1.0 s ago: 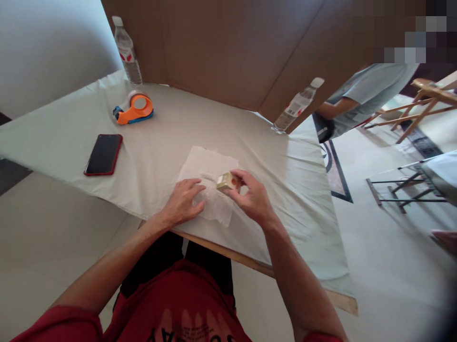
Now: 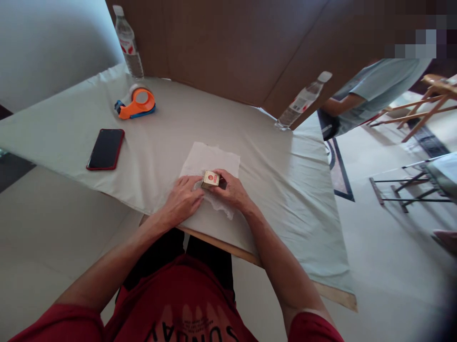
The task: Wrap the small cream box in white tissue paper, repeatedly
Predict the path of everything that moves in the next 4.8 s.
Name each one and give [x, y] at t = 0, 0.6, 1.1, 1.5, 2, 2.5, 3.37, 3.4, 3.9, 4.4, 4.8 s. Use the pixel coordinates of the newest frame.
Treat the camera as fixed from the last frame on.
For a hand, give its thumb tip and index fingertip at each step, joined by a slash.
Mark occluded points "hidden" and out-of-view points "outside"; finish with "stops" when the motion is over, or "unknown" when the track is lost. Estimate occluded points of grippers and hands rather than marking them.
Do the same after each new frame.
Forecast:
small cream box with red logo: [211, 180] [212, 179] [213, 181] [213, 185] [208, 184] hidden hidden hidden [212, 186] [215, 185] [217, 187]
white tissue paper sheet: [210, 179] [212, 171] [213, 170] [212, 172] [213, 170] [210, 172] [217, 169] [218, 169] [222, 178] stops
left hand: [198, 196]/[202, 196] [206, 183]/[205, 183] [209, 180]/[207, 183] [211, 182]/[206, 183] [207, 178]/[204, 179] [193, 177]/[184, 173] [201, 176]/[199, 174] [202, 176]/[199, 175] [205, 184]/[210, 186] [208, 186]/[210, 185] [210, 185]/[215, 186]
right hand: [211, 187]/[209, 175] [222, 192]/[223, 173] [219, 183]/[222, 186] [222, 182]/[222, 186] [211, 186]/[207, 184] [207, 187]/[205, 183] [207, 186]/[206, 182] [207, 186]/[206, 180] [240, 184]/[241, 182] [223, 185]/[238, 171] [225, 185]/[235, 170]

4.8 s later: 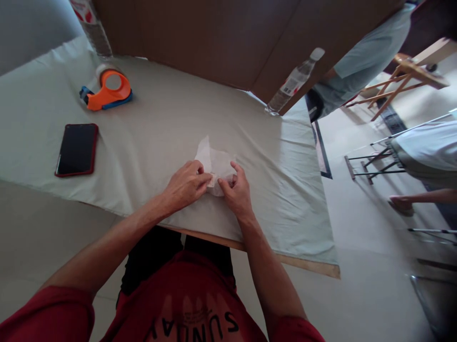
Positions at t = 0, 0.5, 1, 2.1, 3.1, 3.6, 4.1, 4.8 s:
left hand: [204, 181]/[209, 181] [203, 182]/[211, 180] [203, 182]/[211, 183] [211, 182]/[213, 179] [209, 180]/[209, 167] [209, 181]/[217, 169] [210, 181]/[220, 176] [210, 182]/[215, 177]
right hand: [220, 179]/[228, 162] [220, 180]/[229, 166] [218, 175]/[223, 163] [217, 174]/[224, 155] [214, 186]/[215, 157] [216, 168]/[210, 169] [216, 156]/[221, 160] [213, 148]/[215, 147]

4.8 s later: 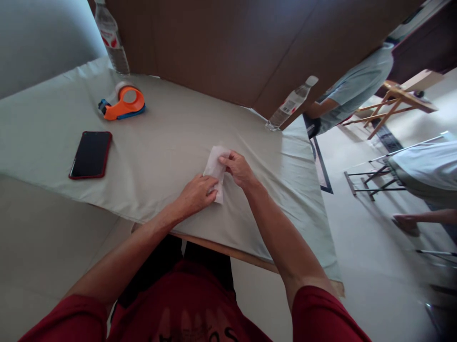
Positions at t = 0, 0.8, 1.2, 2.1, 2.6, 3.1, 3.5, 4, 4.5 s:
white tissue paper sheet: [216, 174] [213, 193] [210, 198] [209, 182] [207, 184] stops
left hand: [214, 190]/[219, 187] [212, 191]/[209, 183] [201, 198]/[209, 184] [209, 182]/[206, 181] [207, 185]/[201, 163] [206, 186]/[203, 165] [206, 185]/[204, 166] [207, 182]/[209, 179] [204, 184]/[207, 178]
right hand: [218, 159]/[219, 157] [217, 196]/[215, 197] [217, 205]/[209, 201] [211, 179]/[211, 164] [213, 178]/[212, 165] [214, 177]/[212, 168] [210, 173]/[209, 176] [209, 177]/[206, 183] [209, 190]/[204, 183]

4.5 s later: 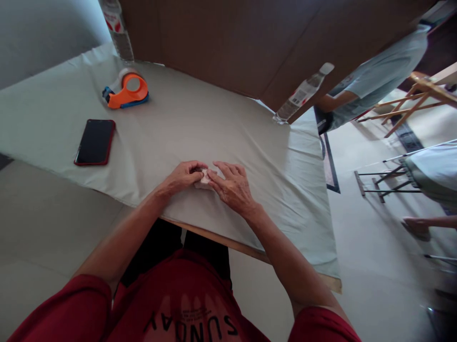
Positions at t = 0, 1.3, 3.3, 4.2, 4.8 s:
white tissue paper sheet: [207, 179] [212, 176] [210, 169] [208, 169] [207, 164]
left hand: [204, 175]/[209, 169] [195, 171]/[200, 158] [205, 177]/[203, 153] [197, 157]/[204, 156] [198, 166]/[197, 162]
right hand: [210, 181]/[205, 174] [219, 184]/[226, 162] [223, 138]/[224, 144] [215, 156]/[221, 160] [219, 153]/[212, 155]

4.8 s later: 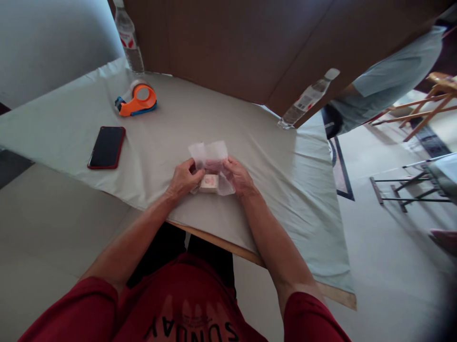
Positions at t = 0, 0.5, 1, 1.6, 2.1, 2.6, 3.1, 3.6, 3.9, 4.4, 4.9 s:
small cream box with red logo: [209, 183] [209, 183] [209, 183] [209, 183] [270, 187] [275, 188] [270, 189] [212, 182] [211, 182] [211, 182] [215, 181]
white tissue paper sheet: [211, 169] [217, 170] [214, 171] [212, 181] [212, 181] [212, 181] [212, 181] [212, 181] [212, 181] [212, 181] [214, 170]
left hand: [203, 170]/[202, 167] [194, 162]/[187, 149] [197, 165]/[198, 153] [199, 186]/[203, 171] [211, 205]/[209, 174] [212, 204]/[211, 181] [212, 205]/[211, 184] [199, 198]/[199, 183] [193, 214]/[201, 193] [193, 201]/[200, 199] [207, 181]/[205, 182]
right hand: [224, 158]/[217, 159] [237, 164]/[240, 168] [225, 172]/[223, 167] [218, 192]/[217, 184] [267, 188]/[274, 178] [234, 180]/[235, 166] [266, 190]/[272, 178] [210, 189]/[207, 172] [210, 190]/[210, 172] [210, 189]/[210, 170] [220, 185]/[221, 186]

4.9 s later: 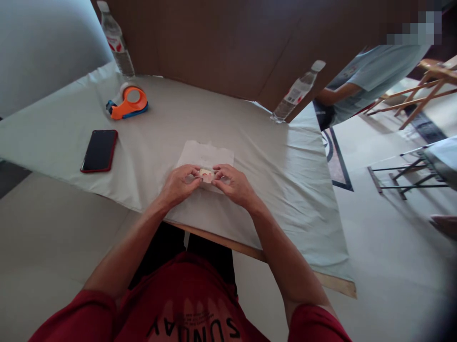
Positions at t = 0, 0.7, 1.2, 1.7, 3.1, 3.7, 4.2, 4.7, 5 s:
small cream box with red logo: [207, 178] [204, 184] [199, 184] hidden [207, 184] [212, 186] [212, 188] [212, 190] [212, 192]
white tissue paper sheet: [206, 167] [206, 169] [206, 167] [204, 168] [217, 173] [211, 171] [208, 165] [208, 168] [209, 172]
left hand: [199, 178]/[198, 179] [199, 176]/[196, 181] [198, 177]/[195, 178] [183, 172]/[176, 166] [202, 181]/[205, 179] [206, 184]/[207, 182] [208, 183]/[208, 182] [209, 184]/[207, 171] [207, 187]/[209, 171]
right hand: [212, 182]/[214, 182] [209, 178]/[210, 180] [201, 187]/[200, 184] [198, 187]/[197, 182] [232, 191]/[238, 181] [220, 180]/[227, 166] [213, 181]/[214, 160] [212, 192]/[208, 169] [220, 180]/[220, 168]

